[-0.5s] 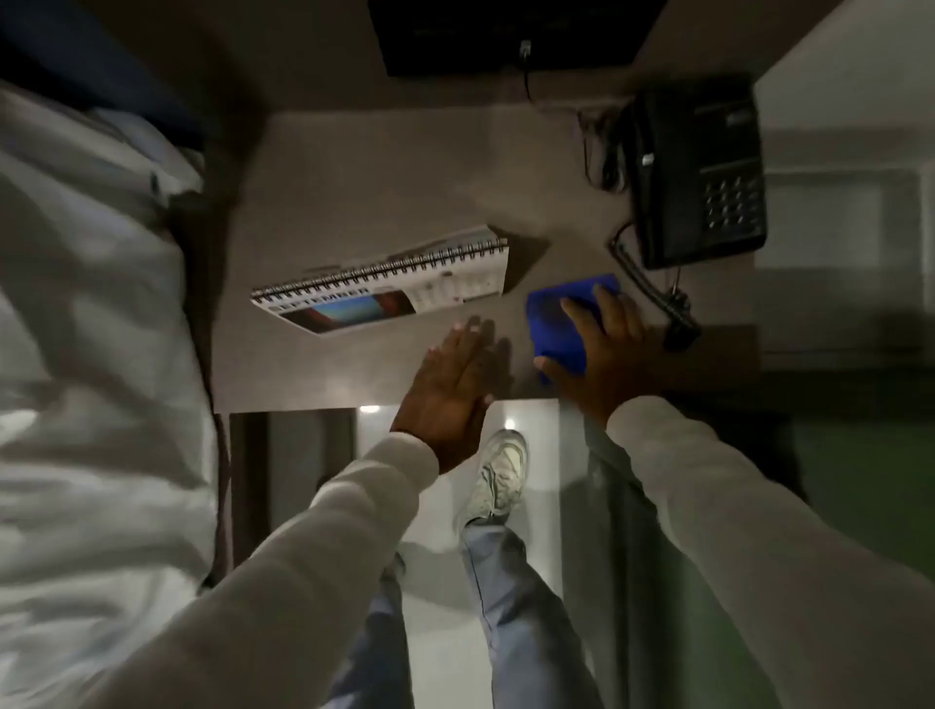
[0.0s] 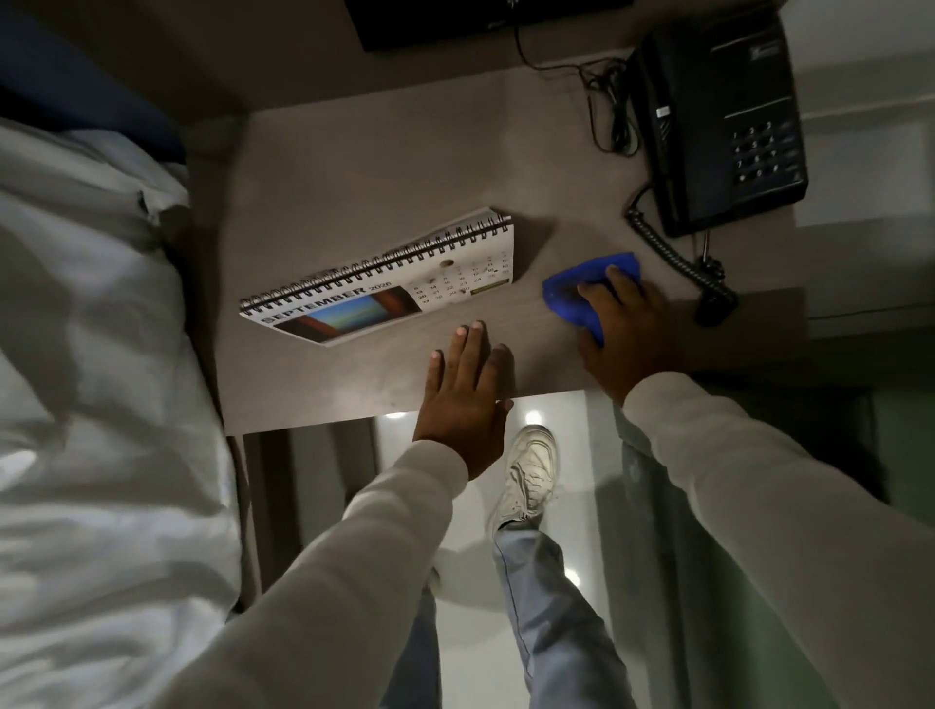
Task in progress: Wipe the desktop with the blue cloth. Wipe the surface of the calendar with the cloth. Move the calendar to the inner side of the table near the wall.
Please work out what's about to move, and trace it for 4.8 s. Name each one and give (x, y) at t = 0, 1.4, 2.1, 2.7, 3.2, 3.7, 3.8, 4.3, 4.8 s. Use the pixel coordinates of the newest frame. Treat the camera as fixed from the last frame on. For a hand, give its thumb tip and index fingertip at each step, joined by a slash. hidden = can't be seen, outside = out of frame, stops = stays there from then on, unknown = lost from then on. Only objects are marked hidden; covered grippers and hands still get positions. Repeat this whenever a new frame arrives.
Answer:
blue cloth: (590, 291) (428, 325) (434, 312) (472, 293) (476, 292) (493, 274) (481, 288) (439, 394) (614, 278)
white spiral desk calendar: (386, 284) (406, 282) (412, 275) (411, 278) (411, 279) (412, 281) (412, 282) (407, 296) (383, 293)
left hand: (505, 401)/(500, 346) (389, 352)/(426, 236) (383, 346)/(422, 235) (383, 344)/(421, 232) (384, 344)/(419, 231) (382, 344)/(421, 231) (381, 346)/(423, 230) (381, 337)/(412, 224) (528, 410)/(517, 338)
right hand: (586, 334)/(590, 289) (397, 323)/(443, 304) (413, 308)/(464, 299) (451, 293)/(499, 285) (458, 292)/(512, 282) (477, 275)/(531, 264) (465, 290)/(515, 283) (430, 374)/(477, 346) (592, 311)/(607, 257)

